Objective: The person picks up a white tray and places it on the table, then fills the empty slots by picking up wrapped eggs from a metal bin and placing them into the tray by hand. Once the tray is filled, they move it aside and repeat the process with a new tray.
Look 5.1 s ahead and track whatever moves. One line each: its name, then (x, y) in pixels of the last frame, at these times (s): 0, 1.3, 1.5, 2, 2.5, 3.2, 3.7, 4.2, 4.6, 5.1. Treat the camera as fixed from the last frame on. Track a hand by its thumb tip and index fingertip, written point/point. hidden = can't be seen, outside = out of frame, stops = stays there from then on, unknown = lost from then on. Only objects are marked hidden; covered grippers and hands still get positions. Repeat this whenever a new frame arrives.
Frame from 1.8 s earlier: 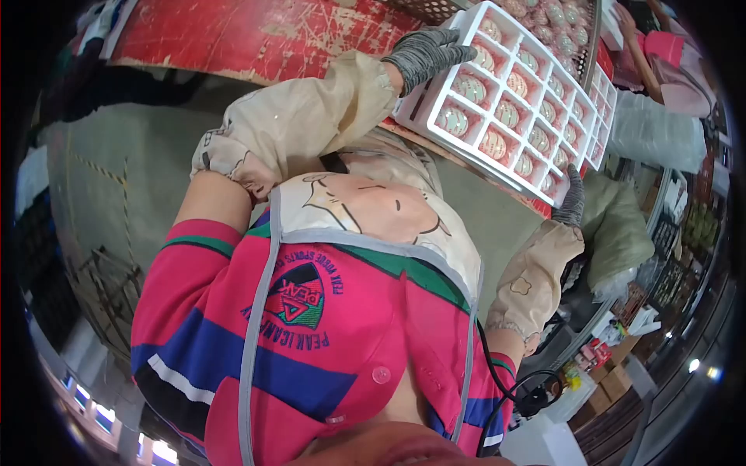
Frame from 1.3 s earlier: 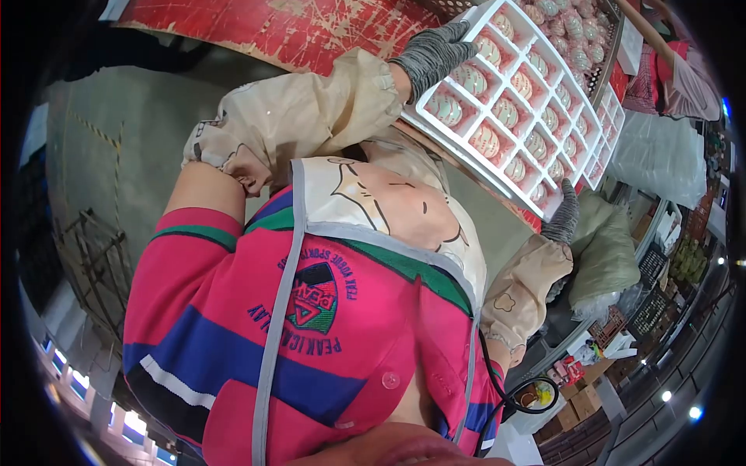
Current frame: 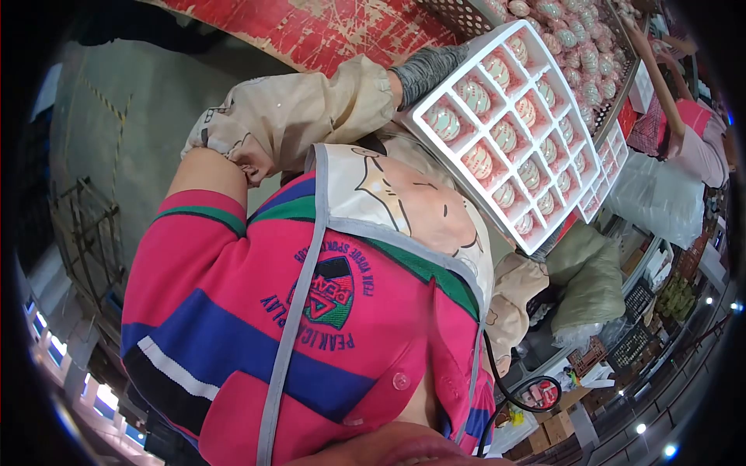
white foam tray of eggs: (511, 134) (543, 118) stops
white foam compartment tray: hidden hidden hidden hidden hidden hidden hidden hidden outside (288, 12)
left hand: (440, 78)/(453, 93) outside outside outside outside outside outside outside (202, 8)/outside outside
right hand: (537, 221)/(528, 211) (616, 194)/(614, 188) (606, 2)/(608, 4) unknown

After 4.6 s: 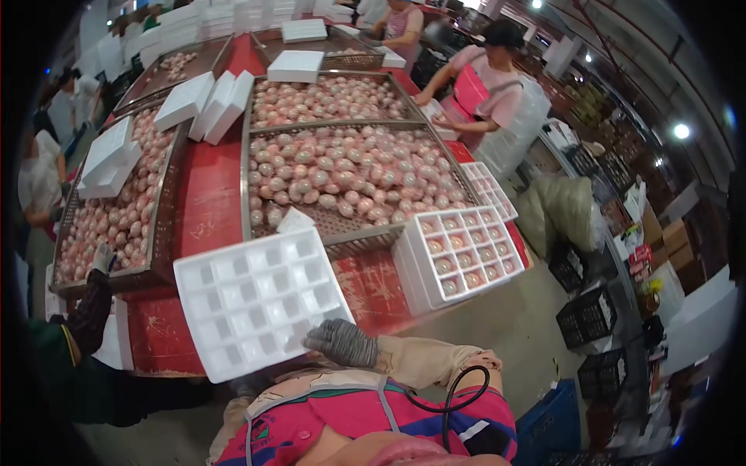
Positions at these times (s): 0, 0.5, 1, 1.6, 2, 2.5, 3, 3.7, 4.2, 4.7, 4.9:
white foam compartment tray: (263, 301) (309, 324) (307, 305) stops
wrapped egg: hidden hidden hidden hidden hidden hidden hidden hidden (372, 187) (357, 266) (371, 303)
left hand: (250, 359)/(239, 347) (257, 348)/(255, 338) (250, 222)/(242, 206) (289, 134)/(276, 128) (289, 138)/(276, 129) (286, 133)/(278, 132) (282, 135)/(280, 133) (296, 159)/(289, 163) (308, 203)/(312, 190) (363, 275)/(354, 252) (378, 309)/(371, 292)
right hand: (324, 351)/(308, 342) (360, 364)/(347, 356) (341, 299)/(335, 281) (333, 218)/(336, 210) (311, 158)/(309, 153) (291, 136)/(294, 134) (290, 139)/(293, 134) (295, 163)/(295, 154) (365, 167)/(358, 172) (375, 255)/(363, 256) (382, 302)/(373, 292)

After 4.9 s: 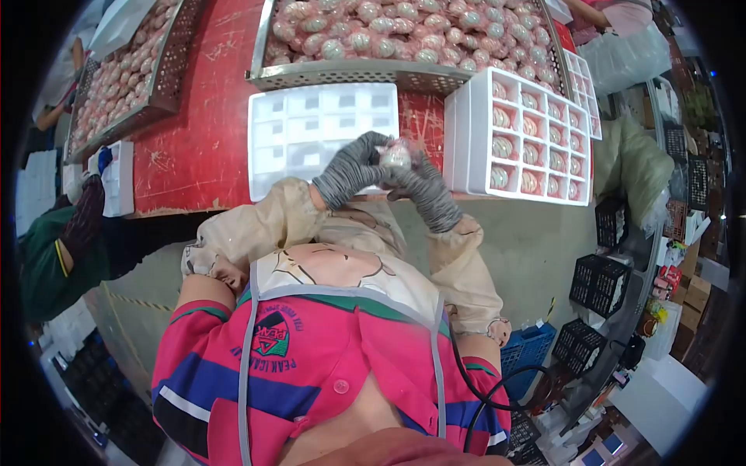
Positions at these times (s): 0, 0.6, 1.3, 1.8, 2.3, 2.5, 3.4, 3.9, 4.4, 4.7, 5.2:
wrapped egg: (396, 157) (425, 109) stops
wrapped egg: hidden hidden (274, 61) (239, 133) (267, 104) stops
wrapped egg: hidden hidden (283, 56) (279, 123) (288, 142) (288, 142) (296, 134) (289, 99) (294, 100) (296, 101) (300, 102)
left hand: (394, 173)/(393, 146) (289, 61)/(289, 36) (261, 60)/(272, 46) (242, 141)/(240, 122) (254, 112)/(253, 94) (254, 112)/(255, 99) (257, 118)/(255, 107) (282, 111)/(281, 97) (293, 87)/(295, 85) (298, 85)/(300, 69) (313, 41)/(314, 35)
right hand: (402, 165)/(397, 146) (420, 142)/(420, 138) (337, 127)/(340, 117) (294, 140)/(281, 115) (282, 127)/(284, 104) (269, 112)/(278, 102) (293, 145)/(299, 115) (297, 106)/(302, 90) (300, 94)/(298, 78) (306, 101)/(308, 90) (362, 138)/(363, 127)

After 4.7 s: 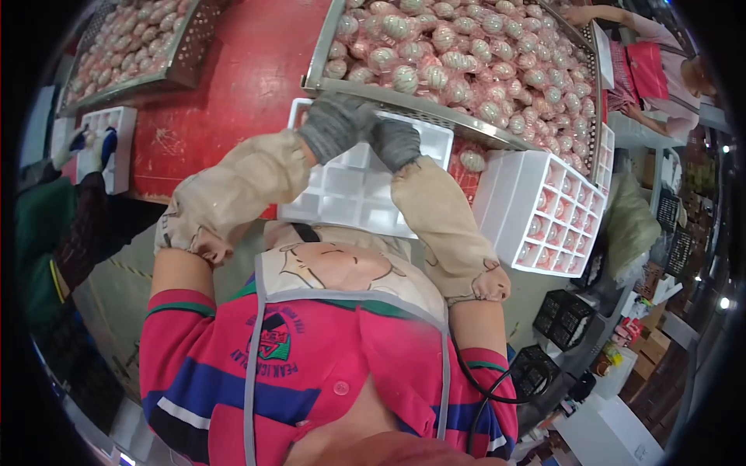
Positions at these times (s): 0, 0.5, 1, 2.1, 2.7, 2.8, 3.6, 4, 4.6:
wrapped egg: hidden (422, 83) (395, 131) (392, 139) hidden hidden hidden (388, 133) (388, 133)
wrapped egg: hidden hidden hidden (449, 79) (433, 144) (430, 140) stops
wrapped egg: hidden hidden hidden hidden hidden hidden hidden (371, 125) (305, 148)
left hand: (366, 116)/(373, 98) (404, 77)/(406, 68) (379, 130)/(377, 118) (383, 140)/(389, 128) (419, 151)/(422, 134) (419, 147)/(420, 133) (462, 91)/(453, 78) (349, 119)/(347, 125) (297, 158)/(294, 140)
right hand: (364, 130)/(368, 116) (420, 194)/(423, 182) (405, 146)/(415, 141) (465, 78)/(469, 73) (445, 145)/(455, 132) (438, 150)/(448, 138) (437, 150)/(446, 144) (420, 185)/(420, 175) (314, 159)/(324, 147)

